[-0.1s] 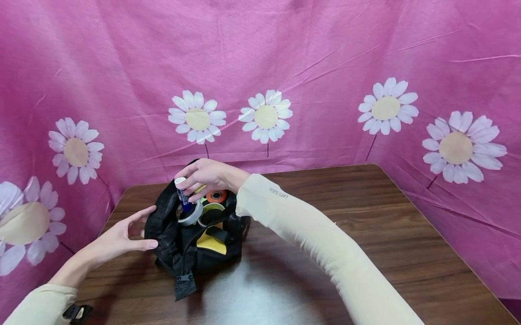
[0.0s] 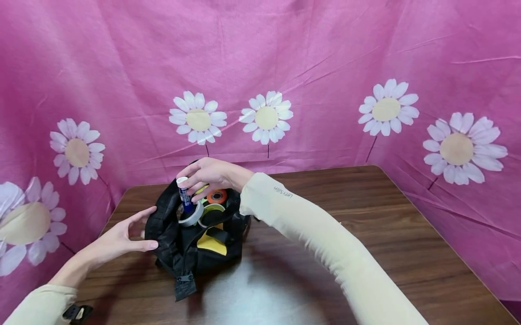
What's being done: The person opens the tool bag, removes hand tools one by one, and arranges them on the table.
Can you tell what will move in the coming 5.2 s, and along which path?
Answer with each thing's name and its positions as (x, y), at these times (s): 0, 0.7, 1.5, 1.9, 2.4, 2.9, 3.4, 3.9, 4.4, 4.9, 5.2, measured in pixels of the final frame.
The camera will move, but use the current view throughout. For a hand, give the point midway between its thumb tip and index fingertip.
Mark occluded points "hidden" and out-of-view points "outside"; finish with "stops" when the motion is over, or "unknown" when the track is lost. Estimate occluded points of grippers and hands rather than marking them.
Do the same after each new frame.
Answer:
blue glue stick with white end: (186, 194) (218, 177) (259, 178) (267, 187) (269, 195) (266, 199) stops
right hand: (180, 182) (216, 161) (260, 162) (267, 174) (270, 182) (267, 185) (268, 186) stops

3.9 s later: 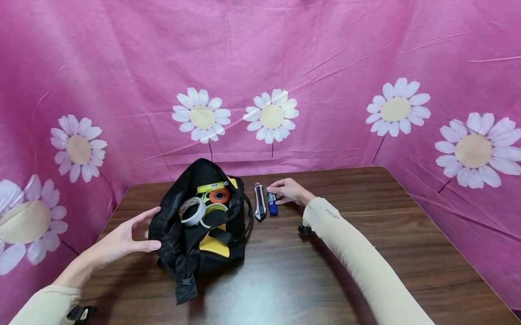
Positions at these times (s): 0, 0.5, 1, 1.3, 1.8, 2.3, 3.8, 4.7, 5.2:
right hand: (272, 191) (272, 188) (272, 188) (273, 189) (276, 188) (277, 187) (188, 170) (199, 190) (206, 193)

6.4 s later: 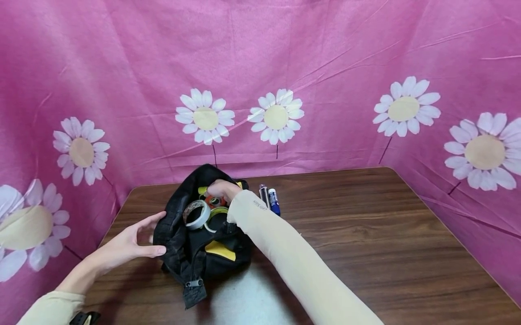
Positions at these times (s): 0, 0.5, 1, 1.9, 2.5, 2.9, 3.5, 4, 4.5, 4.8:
orange tape roll: (214, 200) (209, 203) (208, 203) (207, 212) (212, 213) (217, 213) (222, 215) (223, 199) (260, 173) (279, 174)
right hand: (208, 196) (206, 199) (204, 200) (201, 205) (209, 208) (213, 206) (216, 209) (219, 187) (263, 163) (284, 164)

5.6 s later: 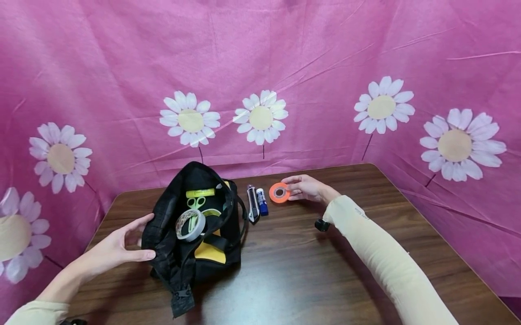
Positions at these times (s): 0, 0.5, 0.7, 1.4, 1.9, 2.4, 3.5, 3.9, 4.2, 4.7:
right hand: (289, 186) (288, 191) (288, 191) (285, 193) (285, 192) (285, 190) (214, 148) (191, 166) (185, 183) (181, 198)

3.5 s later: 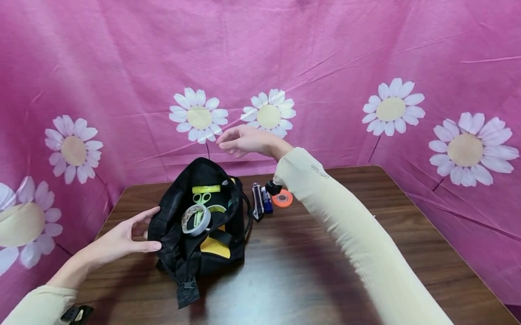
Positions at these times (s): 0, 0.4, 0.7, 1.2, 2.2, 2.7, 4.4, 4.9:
right hand: (222, 145) (199, 162) (192, 179) (188, 194) (201, 190) (197, 192) unknown

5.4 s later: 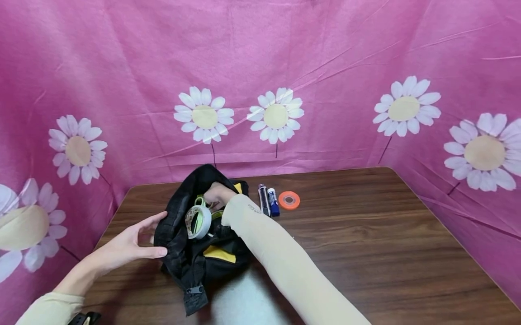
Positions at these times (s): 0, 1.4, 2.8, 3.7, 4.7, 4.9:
light green scissors: (198, 211) (201, 204) (219, 186) (290, 180) (305, 198) (304, 197)
right hand: (213, 199) (196, 191) (216, 167) (290, 163) (310, 186) (309, 186)

